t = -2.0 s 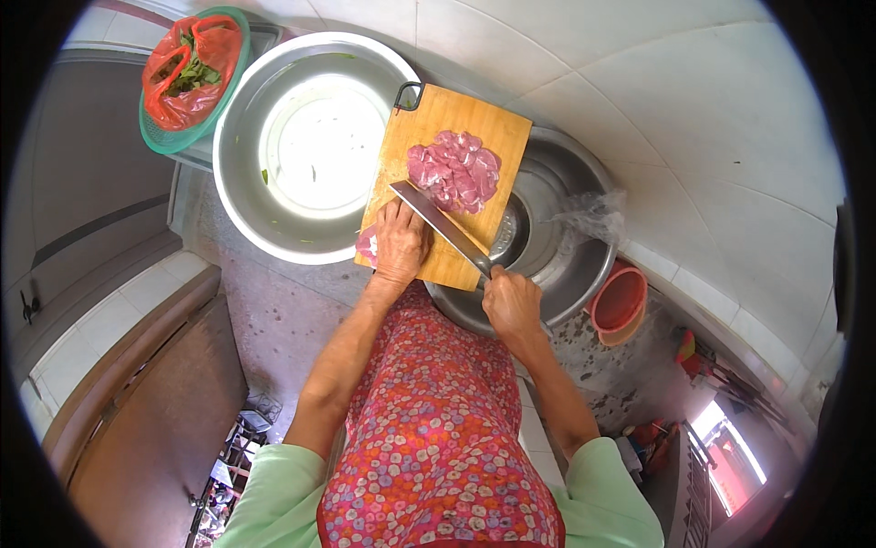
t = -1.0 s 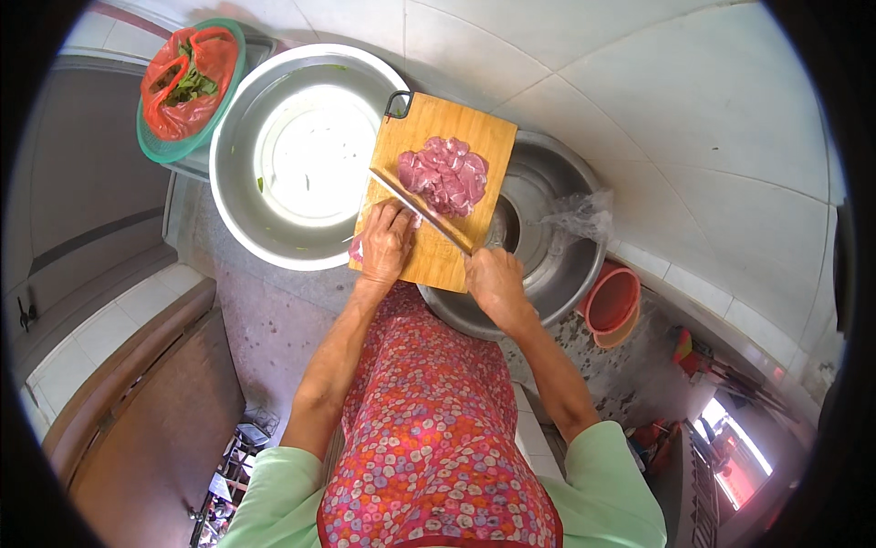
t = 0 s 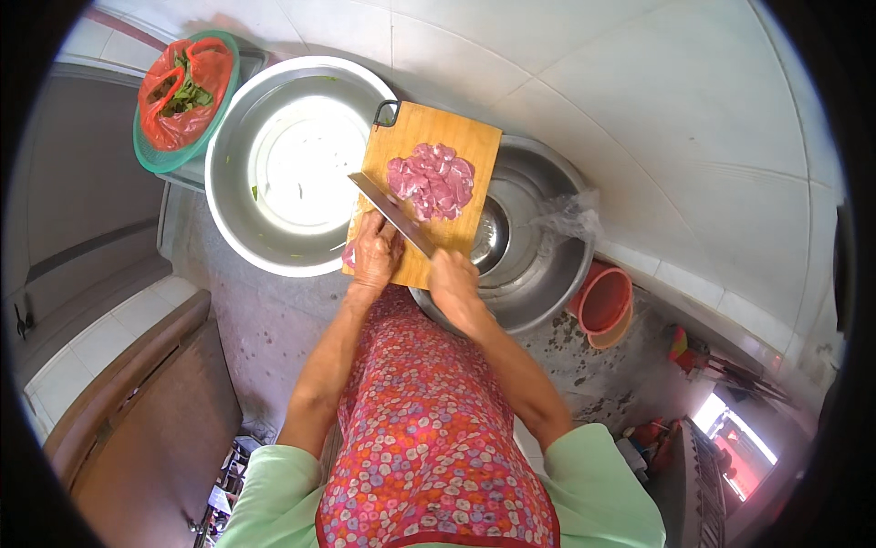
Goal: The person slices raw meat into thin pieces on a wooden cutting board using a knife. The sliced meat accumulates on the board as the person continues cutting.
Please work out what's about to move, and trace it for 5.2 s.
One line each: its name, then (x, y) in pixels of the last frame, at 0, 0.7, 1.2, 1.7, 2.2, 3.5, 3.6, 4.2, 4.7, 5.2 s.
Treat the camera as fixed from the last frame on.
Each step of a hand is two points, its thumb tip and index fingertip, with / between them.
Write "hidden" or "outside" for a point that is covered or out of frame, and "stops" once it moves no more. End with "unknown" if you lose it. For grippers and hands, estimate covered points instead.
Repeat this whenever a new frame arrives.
steel kitchen knife: (394, 218) (417, 235) (384, 208) (380, 198) (415, 207) (422, 214) (427, 191) (395, 229) (358, 198) (380, 217)
right hand: (436, 269)/(438, 268) (457, 288)/(461, 295) (433, 261)/(436, 258) (423, 255)/(426, 254) (454, 261)/(466, 269) (460, 257)/(468, 263) (462, 249)/(471, 256) (438, 277)/(441, 274) (408, 256)/(410, 255) (428, 272)/(429, 271)

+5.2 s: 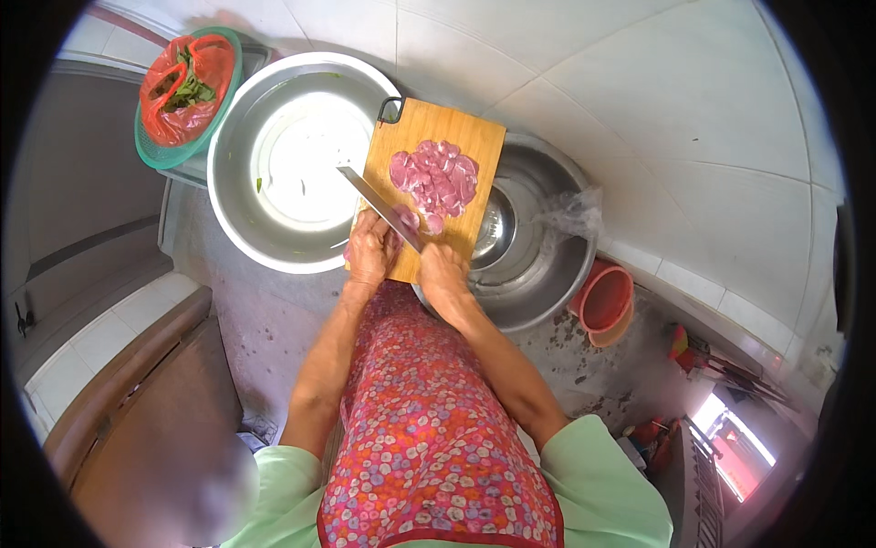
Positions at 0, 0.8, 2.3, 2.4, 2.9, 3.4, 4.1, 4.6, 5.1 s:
steel kitchen knife: (383, 212) (408, 242) (423, 200) (411, 222) (383, 217) (359, 187) (406, 237) (377, 213) (384, 219)
right hand: (430, 269)/(431, 267) (453, 295)/(455, 299) (462, 260)/(467, 267) (452, 270)/(464, 280) (424, 277)/(428, 273) (402, 251)/(405, 250) (446, 293)/(450, 296) (424, 269)/(424, 265) (426, 266)/(425, 260)

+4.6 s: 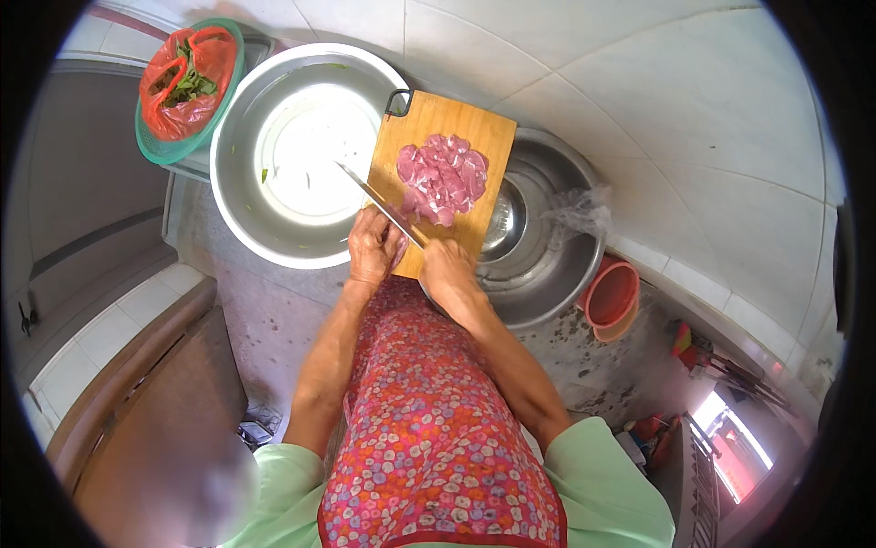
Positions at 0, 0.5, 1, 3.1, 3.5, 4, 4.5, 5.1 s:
steel kitchen knife: (383, 208) (390, 213) (415, 235) (408, 239) (389, 218) (415, 228) (408, 227) (413, 246)
right hand: (431, 265)/(431, 261) (433, 262)/(432, 255) (464, 283)/(466, 288) (443, 291)/(443, 283) (427, 267)/(428, 264) (460, 277)/(464, 280) (446, 280)/(449, 280) (459, 296)/(462, 299)

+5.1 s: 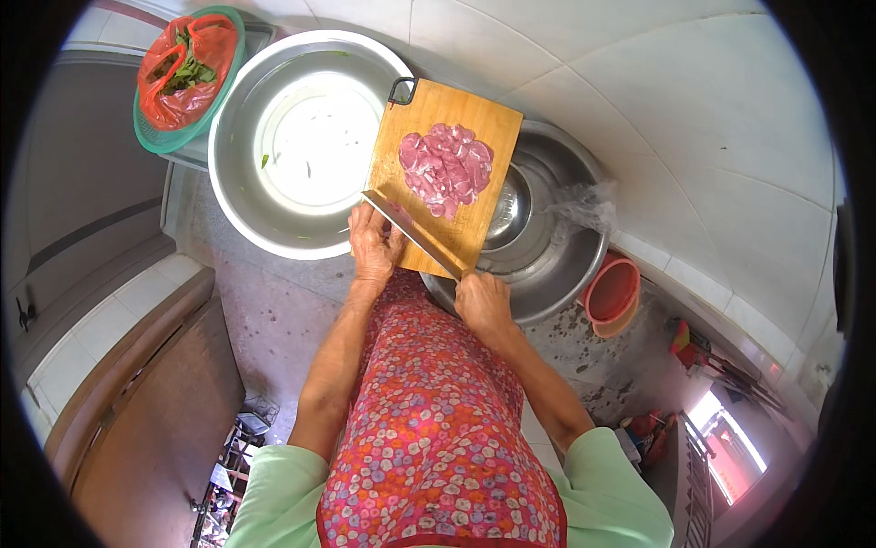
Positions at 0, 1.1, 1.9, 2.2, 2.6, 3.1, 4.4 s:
steel kitchen knife: (415, 237) (409, 206) (372, 204) (402, 230) (416, 237) (440, 190) (429, 233)
right hand: (461, 289)/(464, 292) (446, 255)/(446, 254) (417, 250)/(416, 253) (441, 278)/(442, 275) (463, 282)/(463, 282) (467, 250)/(473, 252) (471, 286)/(474, 291)

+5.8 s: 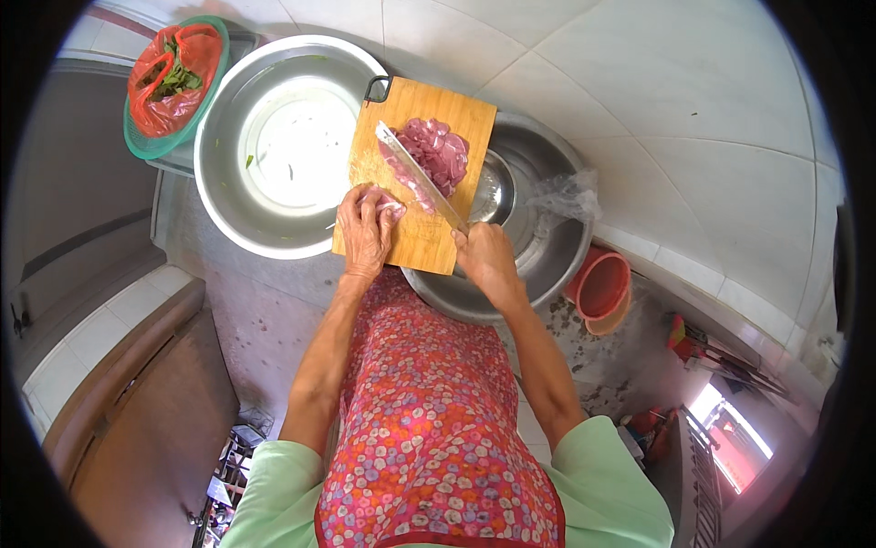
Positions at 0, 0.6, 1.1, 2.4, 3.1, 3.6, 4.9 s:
steel kitchen knife: (423, 179) (397, 219) (398, 225) (402, 229) (415, 240) (393, 214) (381, 215)
right hand: (454, 236)/(464, 244) (439, 271)/(439, 277) (435, 282)/(439, 277) (443, 280)/(449, 288) (442, 295)/(451, 299) (425, 277)/(427, 273) (427, 272)/(426, 265)

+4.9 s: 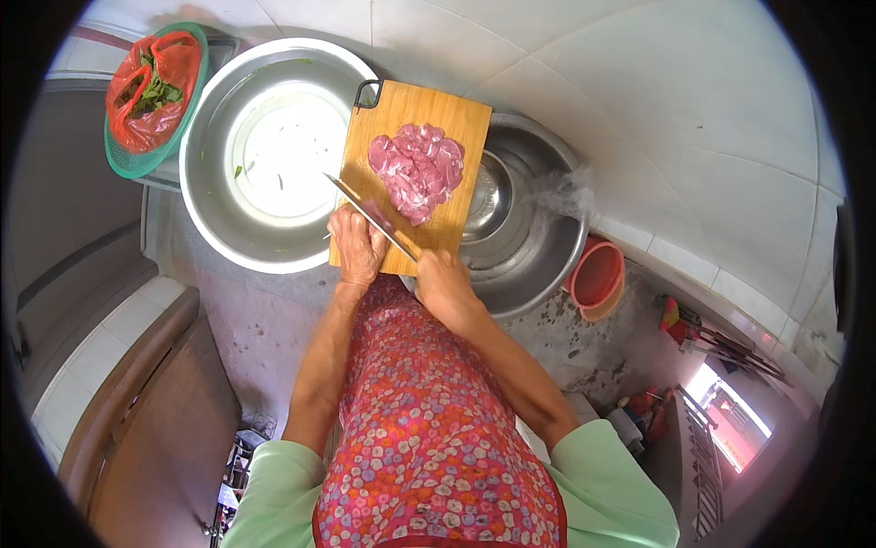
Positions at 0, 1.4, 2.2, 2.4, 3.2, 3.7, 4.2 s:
steel kitchen knife: (374, 221) (380, 225) (418, 199) (416, 218) (425, 218) (395, 256) (392, 255)
left hand: (378, 223)/(369, 213) (365, 219)/(363, 215) (346, 234)/(341, 232) (376, 222)/(347, 224) (367, 244)/(353, 206) (370, 233)/(346, 221) (384, 232)/(360, 225)
right hand: (422, 276)/(421, 268) (423, 288)/(424, 276) (452, 255)/(462, 261) (448, 269)/(457, 275) (457, 263)/(465, 269) (449, 299)/(453, 296) (447, 297)/(449, 297)

